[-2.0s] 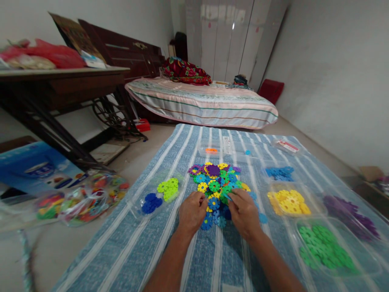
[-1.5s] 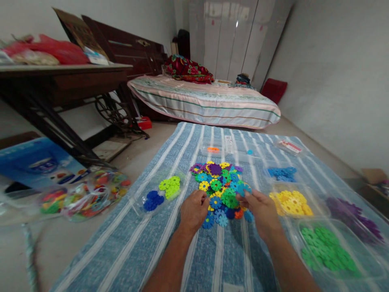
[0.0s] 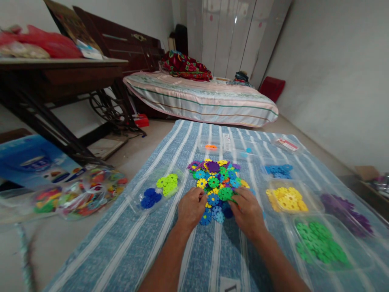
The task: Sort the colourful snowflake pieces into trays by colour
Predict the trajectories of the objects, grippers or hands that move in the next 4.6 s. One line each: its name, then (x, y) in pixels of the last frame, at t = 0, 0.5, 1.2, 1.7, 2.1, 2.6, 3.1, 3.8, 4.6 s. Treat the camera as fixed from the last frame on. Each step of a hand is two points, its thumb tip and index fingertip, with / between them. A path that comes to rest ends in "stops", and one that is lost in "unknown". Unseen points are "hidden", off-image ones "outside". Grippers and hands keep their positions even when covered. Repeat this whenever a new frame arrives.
green snowflake piece: (234, 197) (328, 237) hidden hidden hidden hidden hidden hidden hidden
green snowflake piece: (226, 194) (226, 194) (229, 210) (293, 227) (325, 236) hidden hidden hidden hidden
blue snowflake piece: hidden (252, 205) (252, 205) (252, 205) (252, 205) (252, 205) (252, 205) (294, 170) hidden
right hand: (232, 201)/(229, 200) (308, 231)/(312, 231) (229, 215)/(229, 208) (279, 222)/(279, 220) (306, 229)/(307, 229) (254, 214)/(254, 212) (251, 207)/(253, 209) (288, 168)/(289, 166) (260, 215)/(263, 219)

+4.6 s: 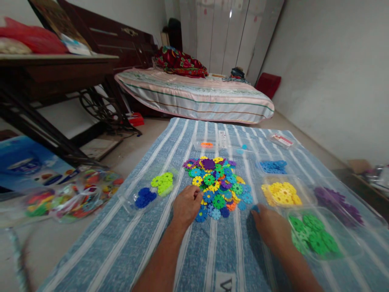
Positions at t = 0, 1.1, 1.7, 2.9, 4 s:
light blue snowflake piece: hidden (246, 197) (243, 197) (237, 145) (237, 145)
light blue snowflake piece: hidden hidden (246, 190) (245, 196) (247, 146)
right hand: (255, 211)/(258, 214) (240, 209)/(244, 211) (246, 200)/(248, 208) (247, 200)/(250, 204) (252, 145)/(254, 146)

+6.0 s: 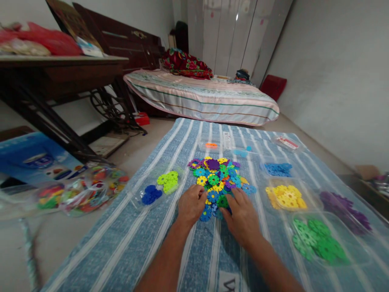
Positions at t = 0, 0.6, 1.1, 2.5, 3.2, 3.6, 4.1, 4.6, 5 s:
green snowflake piece: (223, 202) (225, 203) (329, 240) hidden hidden hidden hidden hidden hidden
yellow snowflake piece: hidden hidden hidden hidden hidden (224, 201) (268, 187) hidden hidden
right hand: (224, 207)/(225, 196) (229, 205)/(226, 203) (312, 229)/(316, 228) (274, 166)/(275, 165) (205, 218)/(206, 209) (222, 211)/(218, 211) (262, 179)/(261, 178) (217, 209)/(215, 207) (209, 205)/(207, 201)

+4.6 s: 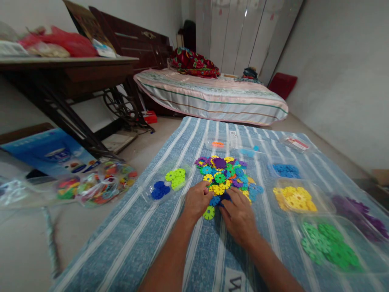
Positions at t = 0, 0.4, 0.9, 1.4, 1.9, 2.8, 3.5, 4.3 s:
yellow snowflake piece: hidden (218, 193) (250, 183) hidden hidden hidden hidden hidden
lime green snowflake piece: (209, 213) (209, 213) (209, 213) (209, 213) (209, 213) (220, 204) (177, 176) hidden
dark blue snowflake piece: hidden hidden hidden hidden hidden (226, 196) (263, 193) (259, 188)
left hand: (210, 193)/(211, 186) (208, 190)/(209, 186) (209, 190)/(211, 191) (209, 190)/(210, 191) (209, 190)/(211, 191) (219, 200)/(220, 199) (171, 169)/(171, 172) (224, 178)/(218, 177)
right hand: (224, 206)/(221, 204) (216, 202)/(213, 198) (248, 189)/(246, 189) (229, 204)/(227, 202) (208, 215)/(208, 207) (229, 206)/(223, 207) (260, 191)/(256, 188) (258, 188)/(254, 186)

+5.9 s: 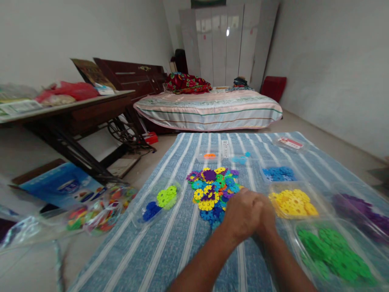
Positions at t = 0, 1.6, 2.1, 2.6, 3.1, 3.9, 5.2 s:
large purple snowflake piece: (209, 175) (209, 175) (213, 173) (288, 178) hidden hidden hidden
left hand: (260, 205)/(261, 208) (259, 181)/(259, 183) (214, 181)/(215, 174) (294, 187)/(286, 181) (266, 176)/(266, 175) (229, 178)/(229, 179) (245, 197)/(244, 196)

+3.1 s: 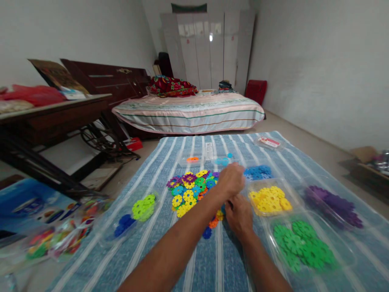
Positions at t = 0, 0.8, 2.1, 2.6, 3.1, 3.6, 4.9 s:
left hand: (243, 179)/(243, 177) (209, 183)/(209, 184) (225, 202)/(224, 200) (223, 184)/(223, 186) (227, 190)/(230, 191) (226, 211)/(227, 209) (217, 219)/(222, 219)
right hand: (228, 202)/(225, 201) (230, 203)/(227, 199) (232, 206)/(228, 195) (234, 207)/(228, 195) stops

